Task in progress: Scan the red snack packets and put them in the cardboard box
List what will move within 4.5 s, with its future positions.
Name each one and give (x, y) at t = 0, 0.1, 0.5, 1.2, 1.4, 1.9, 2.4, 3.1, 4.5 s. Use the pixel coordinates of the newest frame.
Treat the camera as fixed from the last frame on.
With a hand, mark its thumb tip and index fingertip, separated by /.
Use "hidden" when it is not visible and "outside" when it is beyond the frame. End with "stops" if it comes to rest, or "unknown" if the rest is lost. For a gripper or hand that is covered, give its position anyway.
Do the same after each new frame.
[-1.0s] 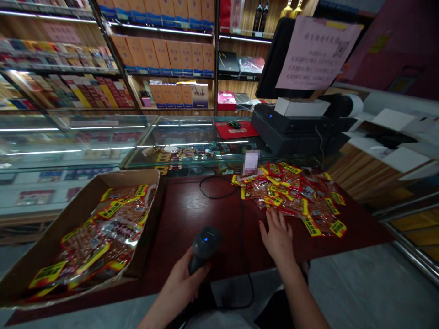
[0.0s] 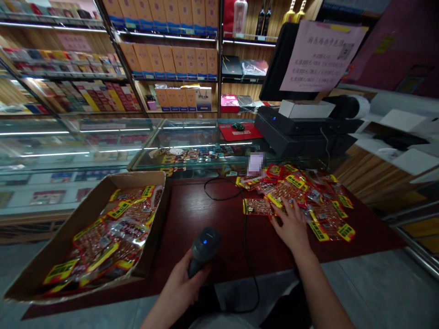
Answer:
dark gray barcode scanner: (204, 248) (201, 247) (201, 248) (194, 260) (191, 262) (184, 254) (193, 255) (191, 264) (192, 253)
red snack packet: hidden (282, 198) (279, 202) (263, 226) (261, 232) (261, 233) (270, 214) (221, 216) (104, 254)
left hand: (212, 264)/(207, 254) (210, 262)/(205, 254) (210, 264)/(205, 257) (204, 279)/(201, 268) (200, 279)/(196, 266) (194, 271)/(189, 266) (203, 274)/(197, 265) (201, 283)/(199, 275) (204, 268)/(198, 266)
right hand: (276, 216)/(273, 205) (277, 220)/(272, 208) (271, 210)/(276, 196) (267, 233)/(264, 222) (270, 239)/(263, 228) (275, 239)/(267, 229) (275, 223)/(274, 216) (230, 215)/(226, 210) (273, 211)/(283, 199)

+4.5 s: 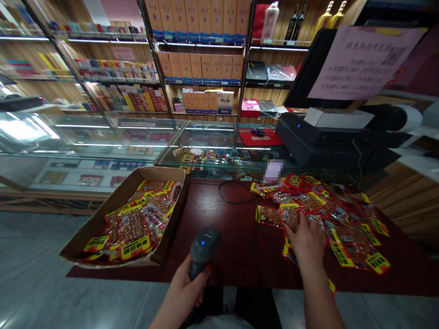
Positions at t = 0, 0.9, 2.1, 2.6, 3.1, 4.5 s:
dark gray barcode scanner: (204, 249) (203, 258) (200, 254) (208, 247) (208, 254) (198, 246)
red snack packet: (292, 222) (241, 220) (136, 226) stops
red snack packet: (294, 256) (294, 256) (294, 256) (303, 269) (303, 264) (248, 229)
left hand: (214, 265)/(208, 263) (212, 277)/(208, 265) (211, 272)/(203, 270) (216, 265)/(210, 262) (218, 271)/(211, 263) (204, 266)/(201, 253)
right hand: (288, 222)/(301, 212) (246, 216)/(243, 209) (184, 202)/(186, 187) (308, 259)/(313, 250) (302, 264)/(305, 255) (251, 221)/(249, 208)

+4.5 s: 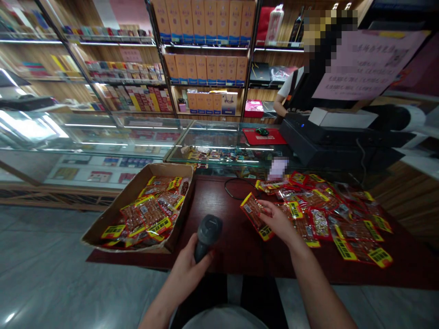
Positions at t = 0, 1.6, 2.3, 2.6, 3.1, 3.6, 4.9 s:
dark gray barcode scanner: (208, 235) (233, 168) (231, 162) (231, 179) (231, 188) (229, 187) (228, 194)
red snack packet: (257, 217) (149, 215) hidden hidden hidden hidden hidden
left hand: (214, 252)/(210, 241) (235, 184)/(230, 172) (236, 174)/(229, 167) (232, 190)/(227, 181) (231, 197)/(228, 190) (229, 197)/(225, 188) (234, 240)/(239, 233)

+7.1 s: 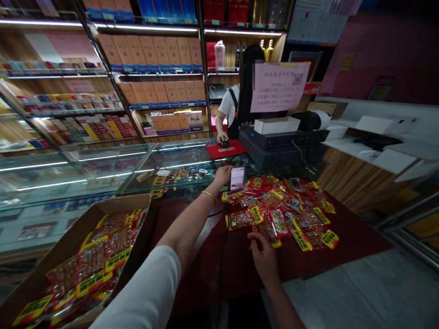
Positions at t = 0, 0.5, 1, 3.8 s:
left hand: (234, 167)/(234, 169) (237, 167)/(235, 167) (226, 183)/(228, 174) unknown

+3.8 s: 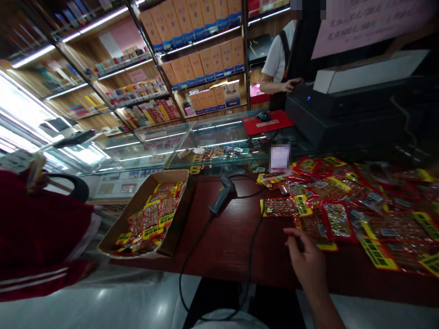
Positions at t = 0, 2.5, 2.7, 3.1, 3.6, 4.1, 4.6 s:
white power bank with cable: hidden outside outside (114, 307) (171, 273) (161, 288) (164, 286)
right hand: (290, 237)/(285, 232) outside/(139, 322) outside outside/(136, 319) (183, 290)/(176, 277) (190, 291)/(174, 283) (193, 292)/(174, 284)

